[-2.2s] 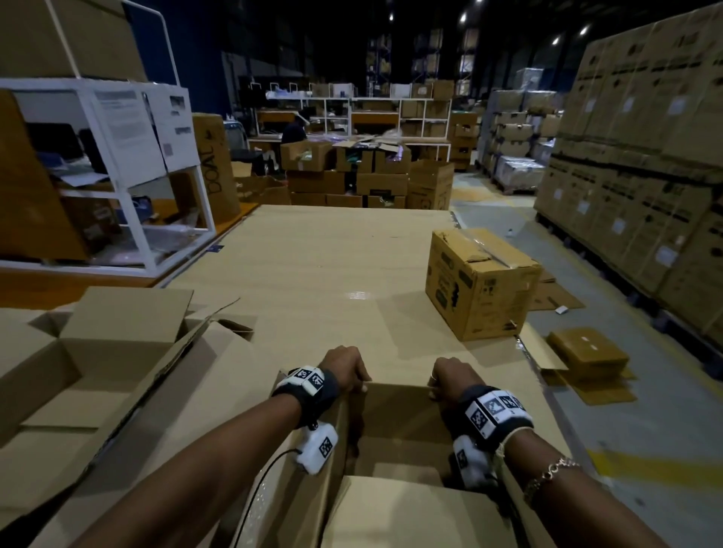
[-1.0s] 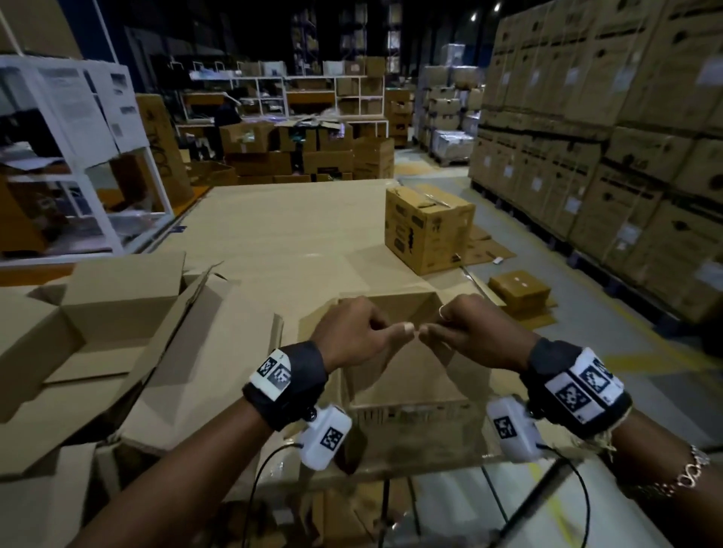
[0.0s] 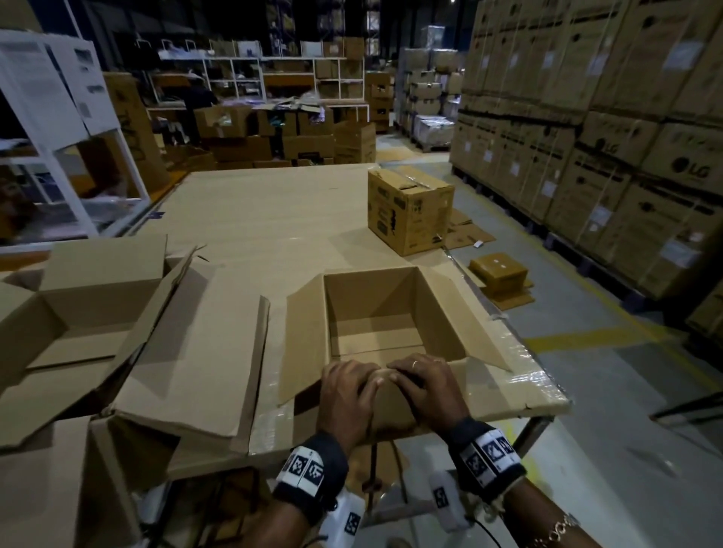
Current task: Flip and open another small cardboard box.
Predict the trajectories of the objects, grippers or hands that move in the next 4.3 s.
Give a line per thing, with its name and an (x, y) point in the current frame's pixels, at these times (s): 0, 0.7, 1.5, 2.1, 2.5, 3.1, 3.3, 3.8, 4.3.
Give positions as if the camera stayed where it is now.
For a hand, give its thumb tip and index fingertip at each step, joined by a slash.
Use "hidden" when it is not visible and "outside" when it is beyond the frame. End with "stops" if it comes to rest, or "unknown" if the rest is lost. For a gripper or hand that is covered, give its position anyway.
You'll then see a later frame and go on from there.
plain tan cardboard box: (384, 341) (383, 341) (387, 344) (394, 340) (382, 342) (282, 252) (204, 217) outside (7, 277)
left hand: (379, 376)/(382, 373) (371, 370)/(374, 374) (303, 364)/(273, 356) (350, 357)/(350, 318) (319, 361)/(323, 307) (168, 262)/(124, 183) (8, 227)/outside outside outside
right hand: (392, 375)/(387, 369) (425, 368)/(418, 364) (478, 352)/(491, 330) (471, 321)/(469, 287) (467, 308)/(462, 270) (396, 222)/(411, 159) (315, 195)/(333, 109) (8, 199)/outside (21, 255)/(12, 200)

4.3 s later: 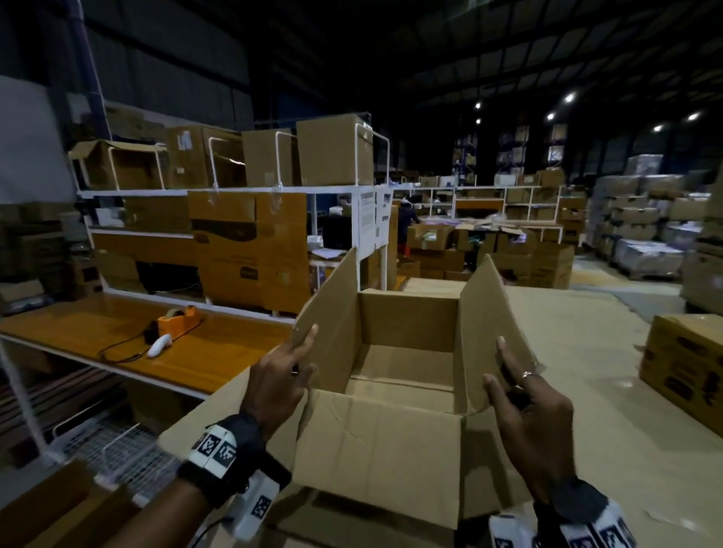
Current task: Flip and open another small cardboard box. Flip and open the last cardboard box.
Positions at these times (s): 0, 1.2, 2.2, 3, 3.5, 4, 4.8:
plain tan cardboard box: (401, 379) (411, 452) (415, 450) (410, 443) (394, 407) stops
left hand: (318, 371)/(317, 326) (310, 431)/(315, 387) (321, 455)/(331, 433) (316, 487)/(332, 443) (393, 480)/(404, 414) outside outside
right hand: (485, 384)/(504, 339) (444, 457)/(442, 412) (422, 486)/(435, 462) (378, 508)/(420, 478) (456, 487)/(472, 463) outside outside

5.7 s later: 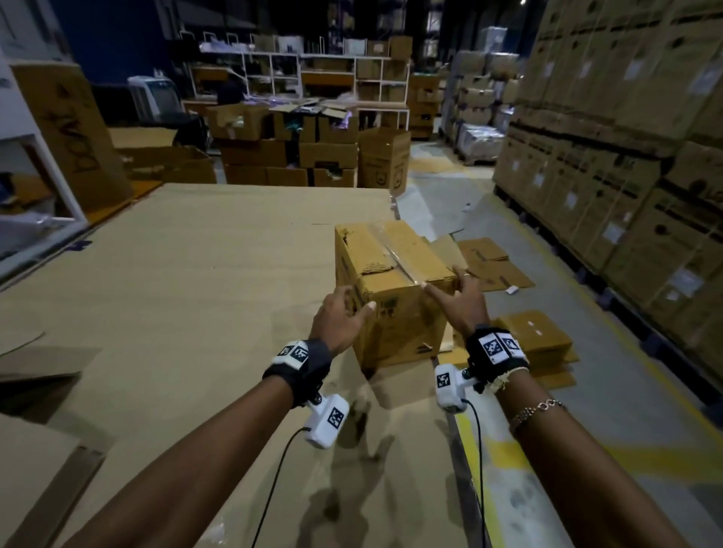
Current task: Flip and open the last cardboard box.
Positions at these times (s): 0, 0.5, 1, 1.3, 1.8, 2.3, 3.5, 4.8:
yellow-brown printed cardboard box: (393, 296) (386, 299) (338, 382) (299, 490) outside (287, 539) outside outside
left hand: (376, 301)/(356, 291) (367, 276)/(354, 284) (255, 397)/(269, 378) outside/(159, 545) outside outside outside outside
right hand: (423, 284)/(452, 267) (413, 293)/(437, 279) (348, 419)/(385, 386) outside outside outside outside outside

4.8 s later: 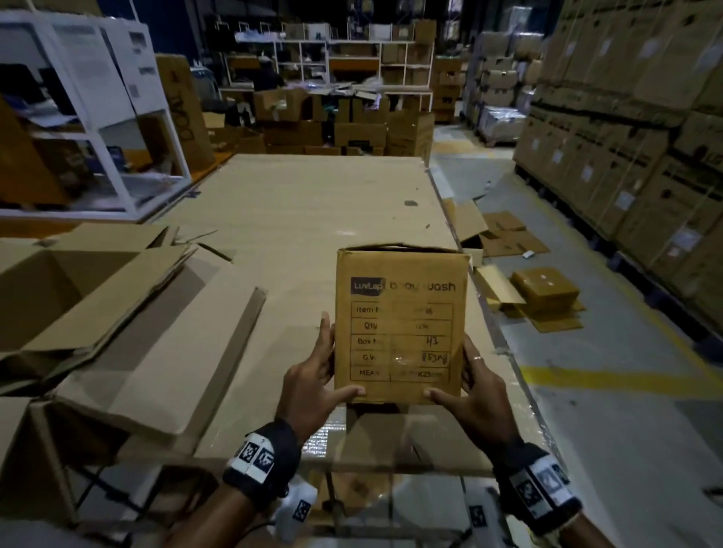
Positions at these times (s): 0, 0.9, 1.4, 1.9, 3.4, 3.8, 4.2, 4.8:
yellow-brown printed cardboard box: (400, 328) (397, 352) (392, 355) (393, 350) (399, 334) (407, 322) (399, 323) (416, 320)
left hand: (363, 395)/(324, 316) (333, 347)/(321, 299) (380, 330)/(386, 327) (385, 310)/(397, 307) (453, 308)/(465, 313) (437, 287)/(457, 281) (440, 285)/(453, 278) (422, 317)/(408, 295)
right hand: (427, 395)/(451, 332) (454, 384)/(471, 356) (386, 386)/(392, 368) (409, 362)/(420, 328) (459, 361)/(459, 344) (457, 310)/(464, 294) (458, 311)/(463, 288) (450, 309)/(427, 293)

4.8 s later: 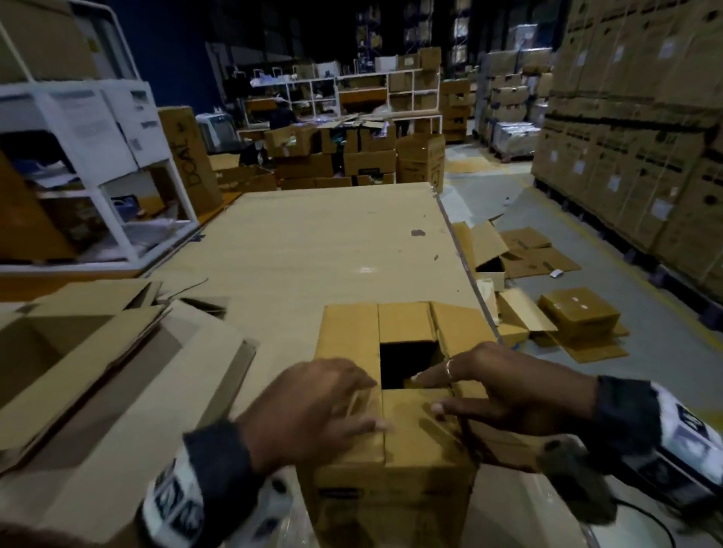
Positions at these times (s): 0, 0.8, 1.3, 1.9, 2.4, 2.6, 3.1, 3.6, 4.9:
yellow-brown printed cardboard box: (390, 418) (365, 430) (379, 425) (370, 399) (387, 404) (376, 406) (385, 410) (392, 409) (392, 371)
left hand: (390, 425)/(384, 378) (275, 411)/(281, 389) (330, 440)/(285, 411) (315, 408)/(290, 378) (313, 404)/(303, 371) (318, 396)/(310, 365) (346, 371)/(348, 356) (358, 342)/(364, 307) (349, 310)/(364, 290)
right hand: (434, 403)/(407, 376) (332, 369)/(291, 334) (322, 382)/(310, 386) (326, 367)/(306, 358) (324, 362)/(316, 358) (325, 344)/(313, 343) (392, 353)/(389, 353) (404, 334)/(393, 297) (409, 302)/(395, 298)

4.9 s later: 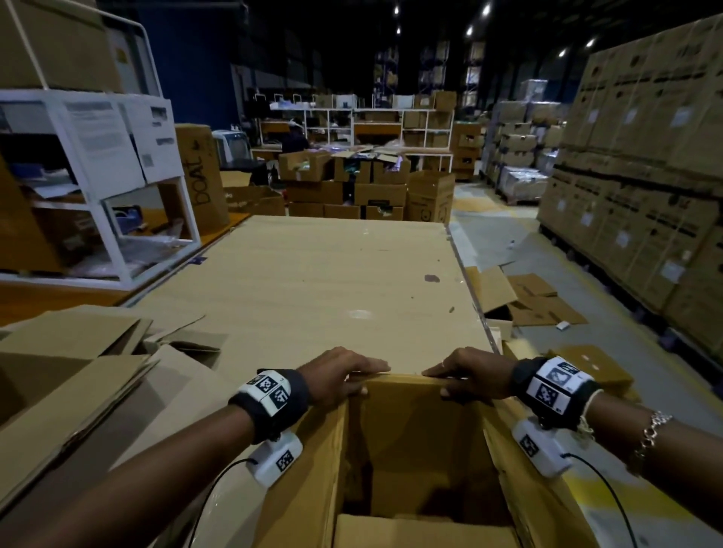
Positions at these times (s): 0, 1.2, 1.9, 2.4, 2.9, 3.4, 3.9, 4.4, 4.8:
yellow-brown printed cardboard box: (418, 475) outside outside outside outside outside outside outside outside
left hand: (369, 388)/(388, 363) outside/(408, 516) outside outside outside outside outside outside outside/(304, 497)
right hand: (442, 385)/(423, 376) outside/(435, 530) outside outside outside outside outside outside outside/(552, 526)

